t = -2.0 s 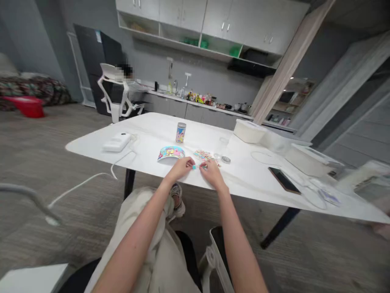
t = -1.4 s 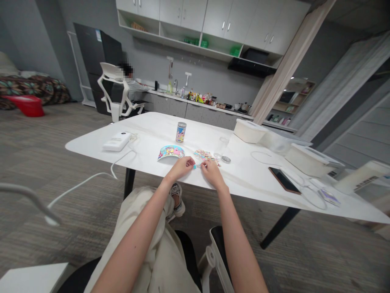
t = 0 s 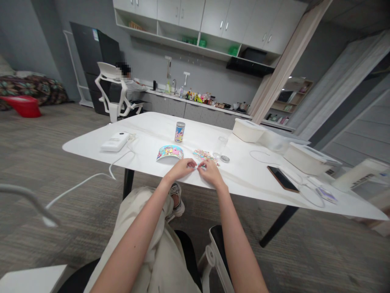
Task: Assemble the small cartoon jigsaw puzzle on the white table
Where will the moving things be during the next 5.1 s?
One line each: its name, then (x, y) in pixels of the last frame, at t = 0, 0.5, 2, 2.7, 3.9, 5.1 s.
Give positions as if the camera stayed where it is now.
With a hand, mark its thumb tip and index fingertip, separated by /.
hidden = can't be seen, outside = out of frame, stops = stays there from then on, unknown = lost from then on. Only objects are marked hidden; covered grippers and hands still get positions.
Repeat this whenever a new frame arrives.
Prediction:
right hand: (199, 168)/(198, 168) (199, 165)/(198, 167) (208, 163)/(206, 162) (208, 163)/(205, 162) (200, 166)/(197, 164) (285, 181)/(297, 182)

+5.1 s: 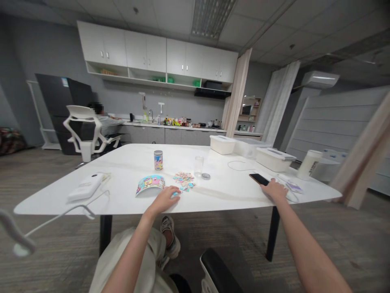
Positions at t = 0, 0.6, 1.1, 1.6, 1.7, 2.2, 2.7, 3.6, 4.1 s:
left hand: (178, 197)/(180, 194) (178, 197)/(181, 191) (171, 192)/(168, 190) (172, 187)/(174, 186) (176, 188)/(178, 187) (173, 185)/(175, 185) (173, 191)/(177, 190) (174, 189)/(178, 186) (173, 189)/(178, 191)
right hand: (262, 184)/(272, 182) (191, 188)/(187, 182) (185, 184)/(184, 184) (185, 184)/(182, 182) (185, 184)/(181, 184) (183, 185)/(179, 186) (194, 184)/(190, 181) (185, 184)/(181, 184) (190, 182)/(190, 182)

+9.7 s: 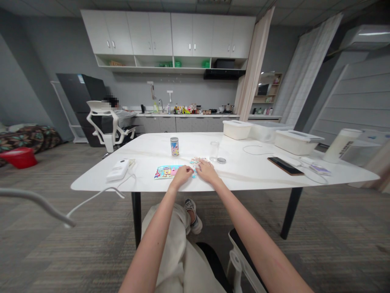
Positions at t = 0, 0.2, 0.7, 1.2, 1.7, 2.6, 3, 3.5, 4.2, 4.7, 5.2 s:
right hand: (197, 168)/(197, 166) (197, 168)/(195, 167) (198, 168)/(198, 166) (198, 168)/(197, 167) (198, 168)/(197, 166) (198, 168)/(196, 169) (198, 168)/(197, 166) (191, 166)/(189, 163) (194, 167)/(190, 167) (194, 166)/(191, 166) (194, 166)/(191, 164)

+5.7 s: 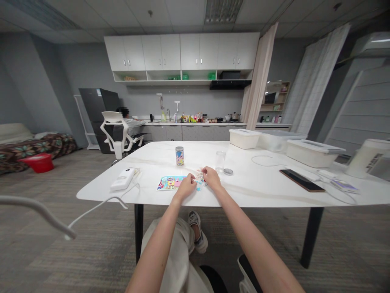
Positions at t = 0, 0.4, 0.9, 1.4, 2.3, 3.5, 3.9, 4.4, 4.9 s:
left hand: (193, 183)/(195, 180) (192, 179)/(193, 177) (188, 180)/(187, 178) (191, 181)/(187, 181) (195, 181)/(196, 181) (190, 180)/(194, 178) (192, 182)/(196, 181) (193, 183)/(195, 184) (189, 182)/(188, 181)
right hand: (205, 173)/(201, 172) (204, 176)/(201, 174) (202, 175)/(201, 176) (202, 174)/(198, 173) (198, 178)/(196, 178) (193, 180)/(194, 181) (198, 179)/(195, 179) (207, 173)/(204, 171) (199, 178)/(195, 177)

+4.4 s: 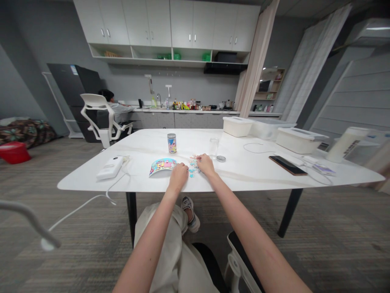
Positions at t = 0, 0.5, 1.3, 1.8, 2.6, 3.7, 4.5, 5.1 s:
left hand: (186, 170)/(188, 172) (182, 169)/(180, 169) stops
right hand: (199, 160)/(196, 159) (192, 166)/(187, 165) (191, 166)/(187, 165) (189, 166)/(186, 167) (189, 167)/(185, 167) (202, 162)/(198, 161) (192, 164)/(189, 164) (206, 162)/(202, 158)

